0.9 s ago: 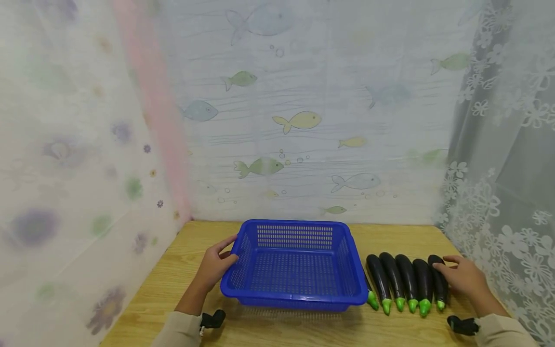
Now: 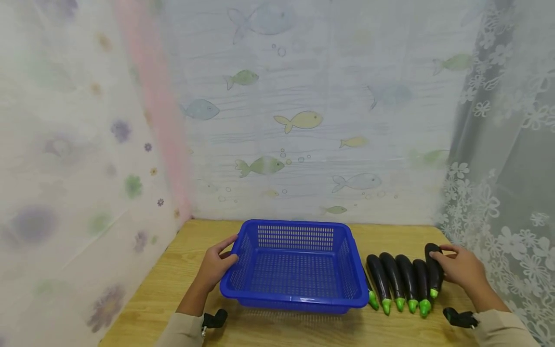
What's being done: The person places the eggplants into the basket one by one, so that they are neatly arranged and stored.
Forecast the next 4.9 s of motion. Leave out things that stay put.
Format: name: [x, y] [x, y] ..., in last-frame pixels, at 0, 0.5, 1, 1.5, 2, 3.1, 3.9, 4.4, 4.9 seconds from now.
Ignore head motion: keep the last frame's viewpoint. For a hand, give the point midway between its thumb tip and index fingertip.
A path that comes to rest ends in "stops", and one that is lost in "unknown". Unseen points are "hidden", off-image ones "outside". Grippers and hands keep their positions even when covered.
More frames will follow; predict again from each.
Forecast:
dark eggplant with small green cap: [434, 269] [418, 259] [401, 252] [385, 247] [370, 243] [337, 242] [313, 249] [300, 252] [290, 258]
right hand: [433, 248] [416, 238] [398, 231] [382, 227] [366, 223] [333, 223] [309, 229] [298, 235] [287, 242]

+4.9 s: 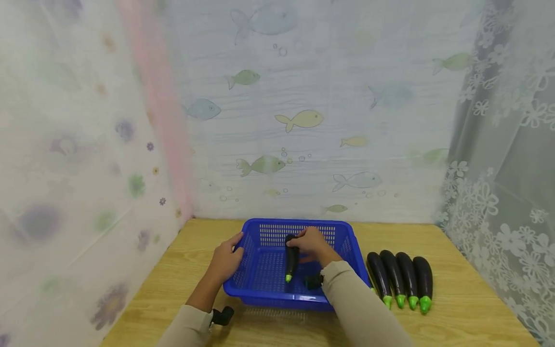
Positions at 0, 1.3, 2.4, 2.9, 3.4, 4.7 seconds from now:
dark eggplant with small green cap: [292, 256] [266, 267] [260, 268] stops
right hand: [289, 241] [265, 250] [262, 251] [264, 248] [263, 244] [291, 232]

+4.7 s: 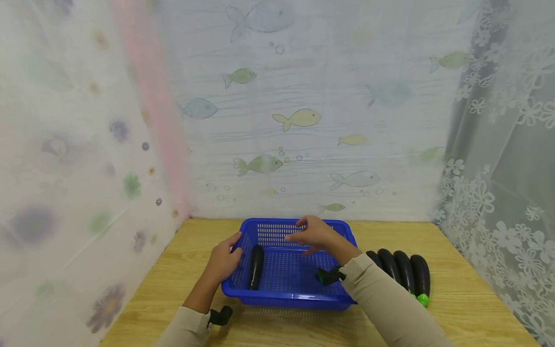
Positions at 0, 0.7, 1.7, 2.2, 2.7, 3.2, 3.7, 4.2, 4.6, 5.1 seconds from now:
right hand: [288, 232] [312, 229] [359, 230] [388, 236] [408, 242] [422, 248] [422, 257] [417, 259] [418, 259] [421, 256]

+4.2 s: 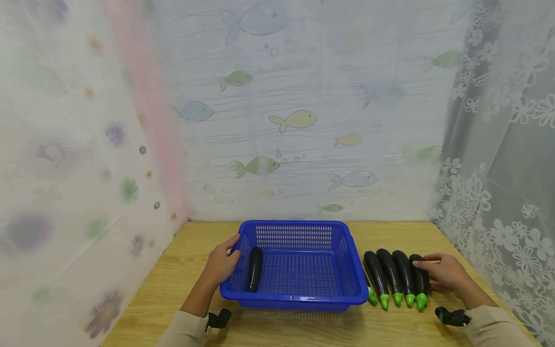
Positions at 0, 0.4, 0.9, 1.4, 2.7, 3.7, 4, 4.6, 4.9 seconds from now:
dark eggplant with large green cap: [420, 280] [421, 281] [422, 278] [421, 270] [397, 254] [371, 244] [363, 243] [345, 242] [336, 242]
right hand: [416, 259] [416, 258] [419, 255] [418, 248] [394, 233] [365, 223] [358, 222] [340, 221] [330, 222]

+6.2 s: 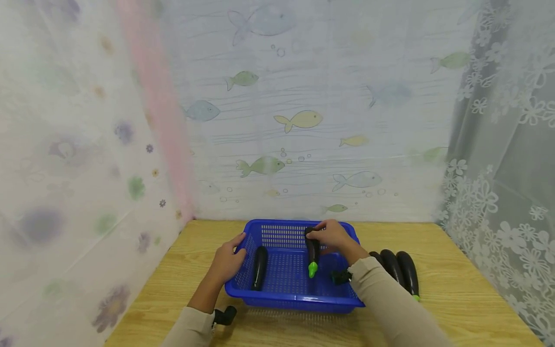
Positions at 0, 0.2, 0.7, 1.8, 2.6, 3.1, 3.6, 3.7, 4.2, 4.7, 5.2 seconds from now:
blue plastic basket: [299, 266] [299, 265] [298, 266] [299, 265] [299, 265] [298, 265] [295, 266] [294, 266] [289, 265] [286, 265] [284, 265]
dark eggplant with large green cap: [313, 252] [307, 254] [298, 258] [275, 267] [275, 269] [267, 267] stops
left hand: [243, 240] [243, 239] [243, 239] [243, 240] [243, 240] [243, 240] [240, 240] [239, 240] [234, 240] [230, 241] [228, 241]
right hand: [308, 233] [303, 235] [293, 240] [272, 252] [271, 252] [275, 245] [279, 233] [281, 231] [296, 225] [321, 223] [346, 231]

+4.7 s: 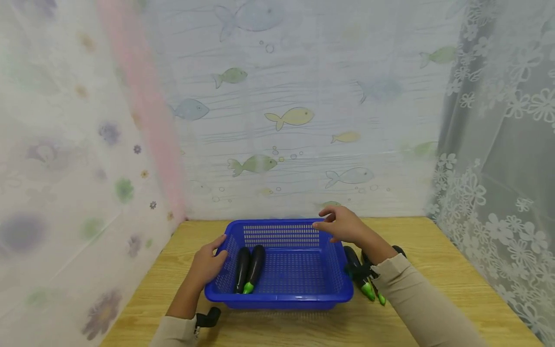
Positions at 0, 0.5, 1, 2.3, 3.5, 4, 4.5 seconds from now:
dark eggplant with green cap: [403, 272] [403, 272] [403, 272] [406, 271] [404, 266] [402, 260] [399, 255]
right hand: [314, 221] [339, 228] [361, 237] [397, 250] [398, 246] [397, 240] [395, 234]

